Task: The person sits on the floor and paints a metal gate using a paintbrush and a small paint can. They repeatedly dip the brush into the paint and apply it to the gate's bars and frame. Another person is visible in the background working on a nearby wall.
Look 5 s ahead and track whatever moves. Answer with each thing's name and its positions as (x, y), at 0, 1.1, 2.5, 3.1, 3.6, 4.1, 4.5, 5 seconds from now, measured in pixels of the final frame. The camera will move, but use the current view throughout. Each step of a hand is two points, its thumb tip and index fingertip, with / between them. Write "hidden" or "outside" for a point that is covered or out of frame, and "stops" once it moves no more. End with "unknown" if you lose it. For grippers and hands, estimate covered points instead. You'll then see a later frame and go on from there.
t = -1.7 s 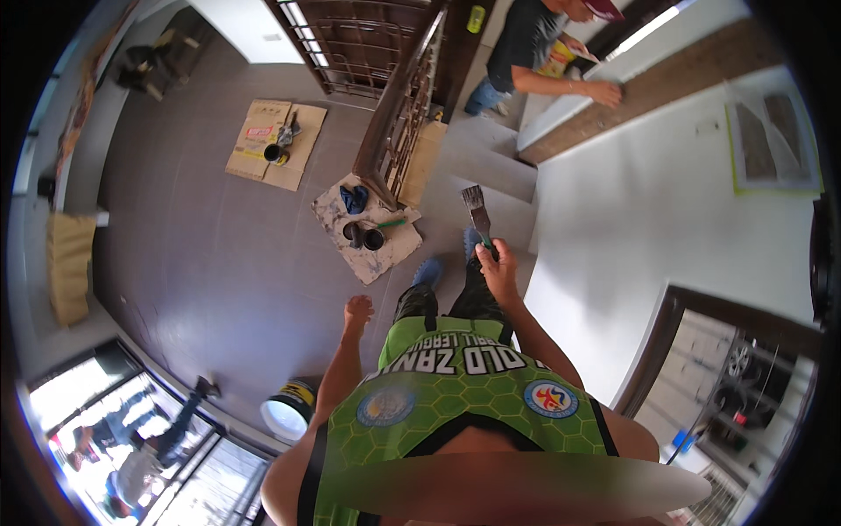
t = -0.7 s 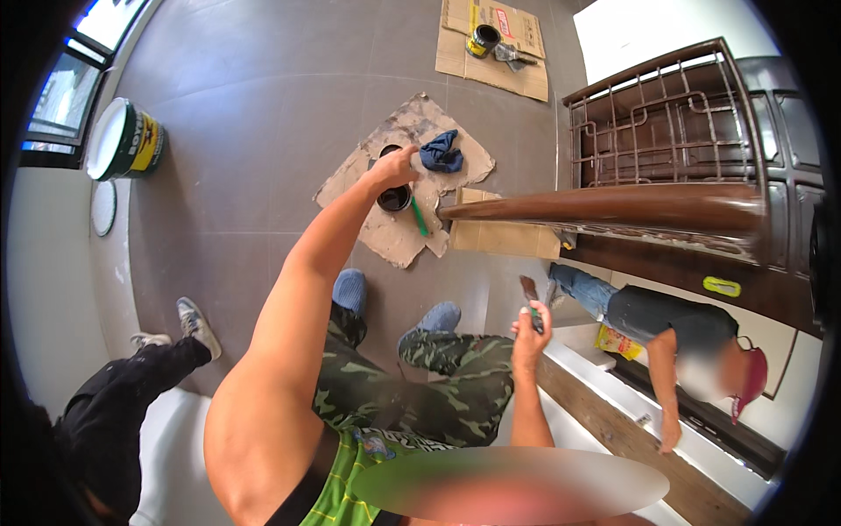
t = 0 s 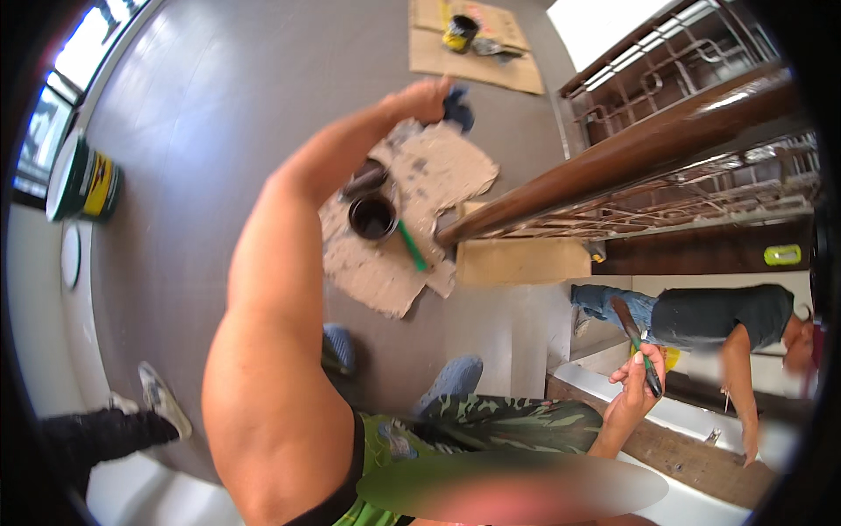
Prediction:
green-handled paintbrush: (636, 342) (625, 347) (526, 391) (377, 237) (373, 265) (377, 289) (386, 308) (396, 298)
small open can of brown paint: (373, 217) (373, 217) (373, 217) (372, 242) (367, 247) (371, 253) stops
blue rag: (456, 108) (310, 330) (425, 197) stops
left hand: (442, 107)/(448, 91) (307, 349)/(317, 327) (395, 159)/(392, 155) (382, 273)/(350, 224) (375, 273)/(351, 233) stops
right hand: (640, 356)/(643, 346) (648, 367)/(646, 351) (554, 418)/(557, 392) (370, 242)/(375, 237) (373, 275)/(376, 261) (383, 306)/(377, 294) (401, 327)/(391, 319) (406, 308)/(409, 306)

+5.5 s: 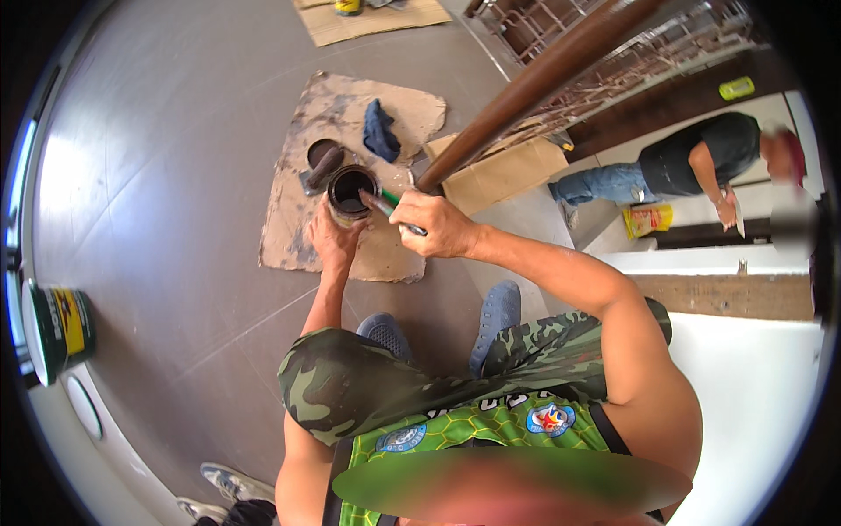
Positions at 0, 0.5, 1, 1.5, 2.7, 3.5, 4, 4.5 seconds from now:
green-handled paintbrush: (386, 210) (384, 208) (394, 222) (537, 177) (550, 153) (558, 157) (566, 147) (581, 147)
left hand: (368, 224)/(326, 194) (365, 221)/(319, 196) (347, 226)/(322, 196) (228, 240)/(215, 224) (261, 278)/(241, 259) (261, 276)/(242, 259) (261, 276)/(242, 259) (262, 270)/(243, 255)
right hand: (404, 230)/(394, 221) (398, 247)/(387, 227) (420, 247)/(407, 245) (552, 208)/(548, 192) (555, 161)/(552, 157) (568, 174)/(564, 165) (578, 167)/(575, 158) (574, 168)/(581, 162)

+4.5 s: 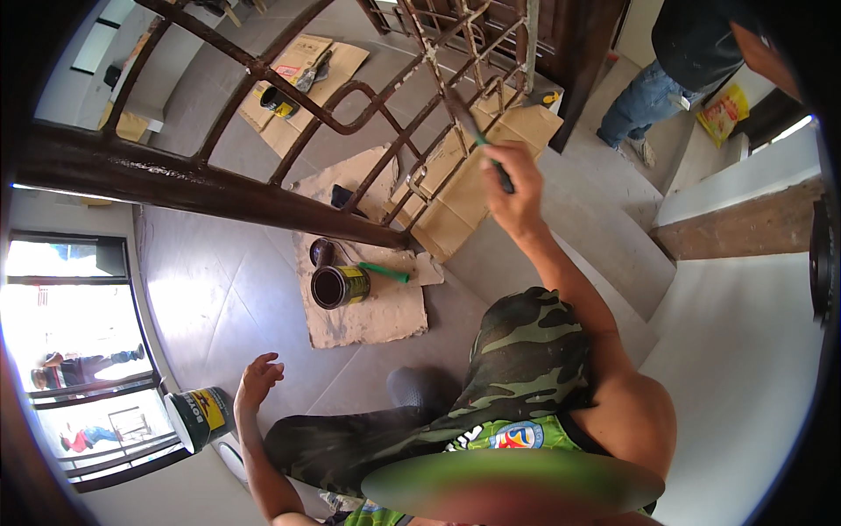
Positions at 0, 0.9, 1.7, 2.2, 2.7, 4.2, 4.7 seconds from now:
green-handled paintbrush: (476, 134) (462, 142) (474, 170) (474, 170) (464, 182) (470, 168) (460, 173)
right hand: (485, 165)/(486, 152) (470, 176)/(469, 160) (475, 191)/(478, 177) (476, 187)/(477, 174) (487, 179)/(479, 176) (498, 163)/(491, 161) (493, 178)/(483, 179)

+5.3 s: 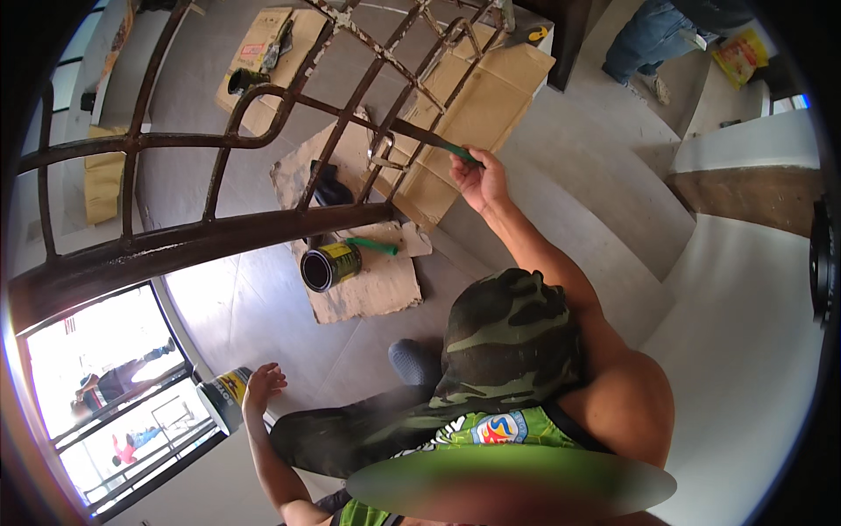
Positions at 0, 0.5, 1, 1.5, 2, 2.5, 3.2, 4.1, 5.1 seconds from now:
green-handled paintbrush: (438, 142) (446, 135) (445, 133) (440, 155) (445, 118) (452, 129) (472, 103) (447, 110) (456, 126)
right hand: (473, 154)/(463, 154) (473, 116)/(466, 126) (473, 114)/(466, 128) (459, 131)/(460, 144) (474, 102)/(471, 114) (461, 158)/(461, 152) (484, 133)/(484, 120) (473, 129)/(466, 118) (472, 147)/(470, 138)

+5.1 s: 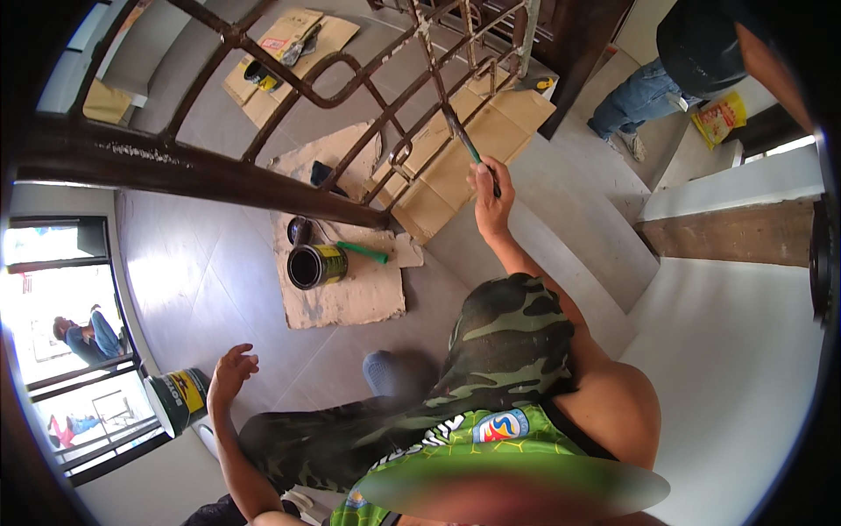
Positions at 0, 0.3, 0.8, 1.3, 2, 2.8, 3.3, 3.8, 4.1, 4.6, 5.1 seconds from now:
green-handled paintbrush: (470, 147) (474, 138) (455, 176) (426, 198) (417, 223) (439, 182) (455, 165) (465, 155) (433, 189) (429, 176) (424, 168)
left hand: (254, 360)/(251, 348) (256, 357)/(253, 346) (321, 330)/(287, 307) (352, 273)/(306, 286) (341, 266)/(307, 267) (339, 268)/(307, 267) (339, 269)/(309, 267) (339, 269)/(303, 267) (340, 273)/(304, 272) (343, 280)/(307, 279) (341, 280)/(307, 279)
right hand: (482, 168)/(480, 161) (480, 166)/(483, 155) (469, 189)/(470, 179) (432, 206)/(434, 198) (417, 228)/(416, 220) (436, 192)/(437, 184) (453, 170)/(453, 163) (465, 161)/(467, 152) (440, 199)/(441, 189) (436, 184)/(439, 181) (440, 168)/(441, 171)

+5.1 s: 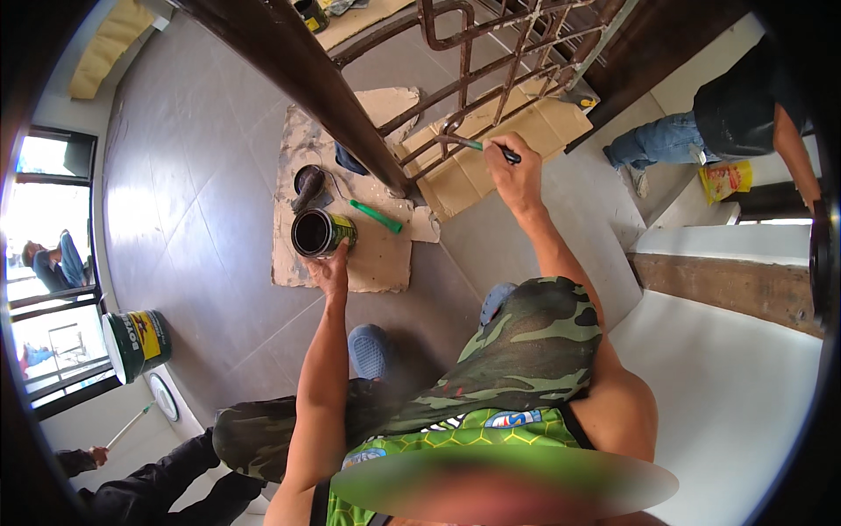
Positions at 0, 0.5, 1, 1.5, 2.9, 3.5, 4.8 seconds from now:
green-handled paintbrush: (476, 145) (483, 163) (482, 171) (476, 170) (488, 170) (500, 158) (501, 173)
left hand: (344, 241)/(306, 234) (344, 240)/(305, 234) (341, 241)/(305, 238) (341, 241)/(304, 236) (343, 241)/(307, 236) (341, 241)/(303, 236) (361, 247)/(316, 237)
right hand: (492, 149)/(491, 152) (502, 158)/(494, 168) (493, 165)/(489, 165) (478, 174)/(479, 169) (501, 165)/(496, 170) (500, 164)/(500, 162) (518, 163)/(513, 167)

